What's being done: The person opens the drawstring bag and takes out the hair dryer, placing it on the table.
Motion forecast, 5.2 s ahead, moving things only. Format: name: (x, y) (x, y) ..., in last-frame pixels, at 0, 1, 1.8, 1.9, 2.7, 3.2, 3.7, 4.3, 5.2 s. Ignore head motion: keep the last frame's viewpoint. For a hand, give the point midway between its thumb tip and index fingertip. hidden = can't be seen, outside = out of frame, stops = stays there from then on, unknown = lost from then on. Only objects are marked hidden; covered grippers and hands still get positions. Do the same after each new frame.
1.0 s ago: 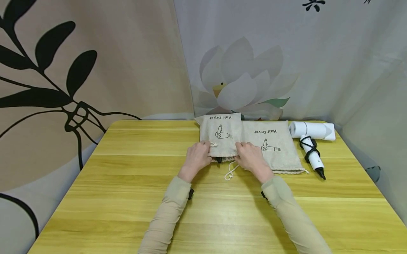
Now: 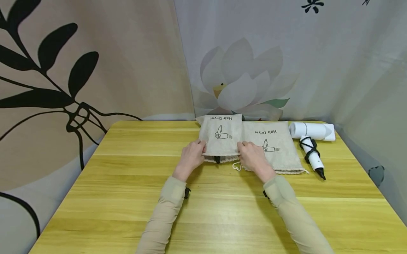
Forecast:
left hand: (198, 154) (192, 154) (191, 155) (191, 155) (196, 153) (199, 148) (213, 154) (206, 153) (206, 151)
right hand: (238, 153) (242, 153) (242, 153) (241, 154) (216, 155) (220, 139) (220, 133) (213, 138) (224, 139)

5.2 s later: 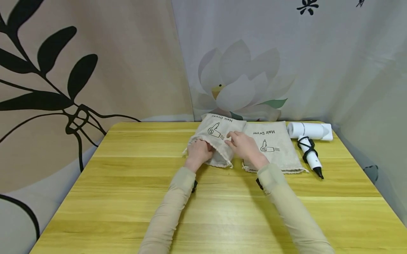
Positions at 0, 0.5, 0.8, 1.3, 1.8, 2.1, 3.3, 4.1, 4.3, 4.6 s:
beige drawstring hair dryer bag: (218, 137) (216, 144) (214, 147) (214, 148) (215, 149) (216, 150) (214, 153) stops
left hand: (205, 152) (196, 155) (192, 157) (191, 159) (192, 156) (191, 155) (189, 154) (190, 151) (188, 153) (183, 155)
right hand: (222, 140) (239, 134) (241, 137) (244, 142) (247, 142) (250, 143) (231, 144) (228, 147) stops

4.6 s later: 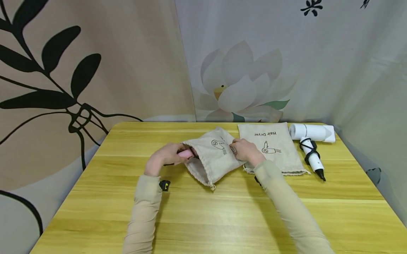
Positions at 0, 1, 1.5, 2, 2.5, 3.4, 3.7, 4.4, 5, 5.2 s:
beige drawstring hair dryer bag: (214, 155) (213, 155) (214, 156) (213, 156) (212, 156) (211, 147) stops
left hand: (185, 155) (183, 157) (181, 154) (181, 154) (173, 157) (174, 156) (174, 157) (172, 159) stops
right hand: (228, 149) (226, 147) (222, 143) (222, 145) (223, 146) (224, 145) (223, 148) (225, 148) stops

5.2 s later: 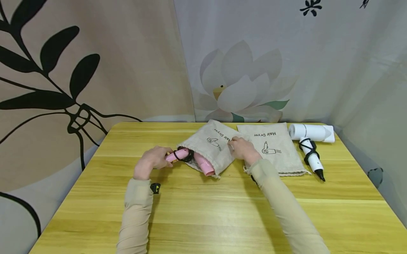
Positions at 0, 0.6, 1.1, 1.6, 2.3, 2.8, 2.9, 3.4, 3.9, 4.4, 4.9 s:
pink hair dryer with black cord: (193, 157) (195, 158) (196, 158) (196, 163) (198, 165) (196, 169) (196, 169) (192, 171) (190, 159) (184, 143) (170, 132)
left hand: (170, 159) (169, 160) (168, 160) (165, 161) (168, 162) (167, 164) (167, 164) (162, 165) (160, 159) (157, 152) (150, 149)
right hand: (226, 147) (226, 147) (226, 146) (227, 145) (214, 156) (215, 155) (215, 154) (217, 150) (220, 152) (222, 155) (222, 157)

